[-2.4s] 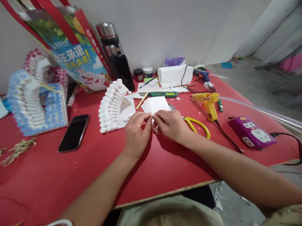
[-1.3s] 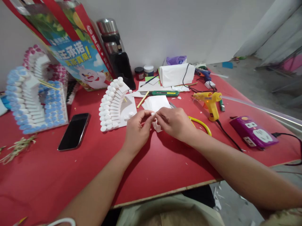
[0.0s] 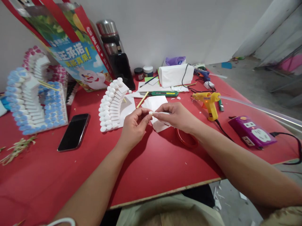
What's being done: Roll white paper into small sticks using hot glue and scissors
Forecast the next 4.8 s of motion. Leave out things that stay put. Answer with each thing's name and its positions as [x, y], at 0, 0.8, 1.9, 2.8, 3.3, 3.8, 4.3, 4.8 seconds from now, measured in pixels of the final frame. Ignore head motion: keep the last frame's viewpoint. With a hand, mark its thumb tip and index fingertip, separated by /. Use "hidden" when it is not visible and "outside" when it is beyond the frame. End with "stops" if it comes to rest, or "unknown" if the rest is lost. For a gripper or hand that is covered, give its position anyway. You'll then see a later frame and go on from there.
right hand: [152, 116]/[157, 119] [157, 115]/[159, 121] [155, 109]/[159, 116] [152, 115]/[151, 119] [154, 116]/[157, 123] [154, 117]/[156, 124] [155, 117]/[158, 125] [154, 116]/[155, 124]

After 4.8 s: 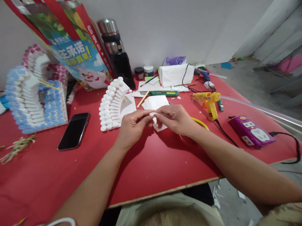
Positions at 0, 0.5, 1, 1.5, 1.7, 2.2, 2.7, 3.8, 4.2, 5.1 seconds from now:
right hand: [155, 115]/[156, 123] [157, 119]/[158, 123] [159, 119]/[159, 125] [154, 117]/[156, 124] [160, 100]/[153, 116] [154, 114]/[156, 124] [156, 114]/[158, 121] [155, 116]/[157, 123] [161, 101]/[156, 117] [152, 113]/[157, 120]

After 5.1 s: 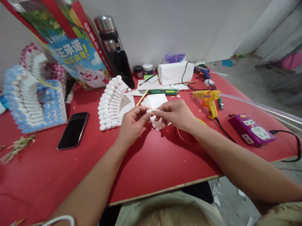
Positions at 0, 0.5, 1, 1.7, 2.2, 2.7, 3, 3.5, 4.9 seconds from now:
left hand: [153, 113]/[151, 112] [156, 116]/[152, 114] [156, 115]/[153, 112] [154, 117]/[155, 113] [154, 115]/[155, 115] [154, 119]/[154, 119] [154, 118]/[156, 114] [152, 112]/[153, 111] [151, 114]/[153, 111]
right hand: [150, 112]/[155, 119] [156, 116]/[158, 123] [154, 114]/[156, 122] [155, 116]/[156, 123] [156, 115]/[158, 120] [156, 119]/[155, 126] [154, 116]/[157, 125] [158, 100]/[155, 110] [154, 110]/[157, 112]

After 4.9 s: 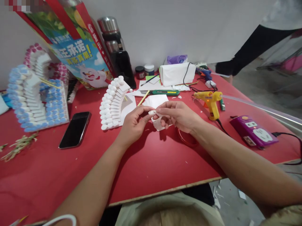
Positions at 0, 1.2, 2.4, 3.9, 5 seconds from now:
small rolled white paper piece: [153, 114] [147, 111] [154, 114] [144, 112] [151, 115]
left hand: [153, 115]/[155, 112] [148, 111]/[148, 110] [156, 115]/[156, 113] [144, 108]/[144, 113] [156, 117]/[151, 115]
right hand: [156, 111]/[159, 113] [159, 102]/[160, 112] [152, 114]/[160, 117] [160, 103]/[162, 109] [154, 115]/[157, 117]

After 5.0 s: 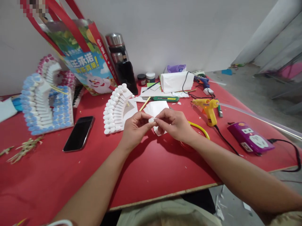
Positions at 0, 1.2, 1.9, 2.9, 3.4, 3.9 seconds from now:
small rolled white paper piece: [152, 121] [152, 118] [145, 114] stops
yellow hot glue gun: [208, 107] [208, 107] [210, 93] [171, 116] [170, 115] [172, 113]
left hand: [157, 123]/[152, 120] [155, 120]/[150, 119] [147, 114]/[144, 116] stops
right hand: [154, 121]/[158, 123] [210, 128]/[217, 128] [198, 102]/[195, 104] [164, 120]/[170, 131] [163, 120]/[172, 131] [166, 119]/[173, 130]

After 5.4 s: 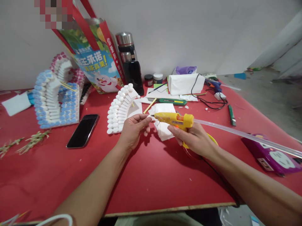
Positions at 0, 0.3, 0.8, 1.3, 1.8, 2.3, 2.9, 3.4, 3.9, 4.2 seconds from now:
small rolled white paper piece: [151, 118] [153, 117] [155, 118] [156, 120] [157, 120] [156, 123] [158, 124] [157, 123] stops
yellow hot glue gun: [176, 121] [179, 117] [218, 107] [219, 114] [215, 115] stops
left hand: [153, 118]/[149, 119] [154, 118]/[150, 119] [157, 120]/[153, 121] [158, 121]/[155, 122] stops
right hand: [169, 127]/[178, 139] [172, 123]/[169, 126] [205, 109]/[207, 119] [208, 120]/[220, 127] [209, 141]/[199, 134] [163, 125]/[156, 123] [166, 127]/[153, 124] [166, 128]/[152, 121] stops

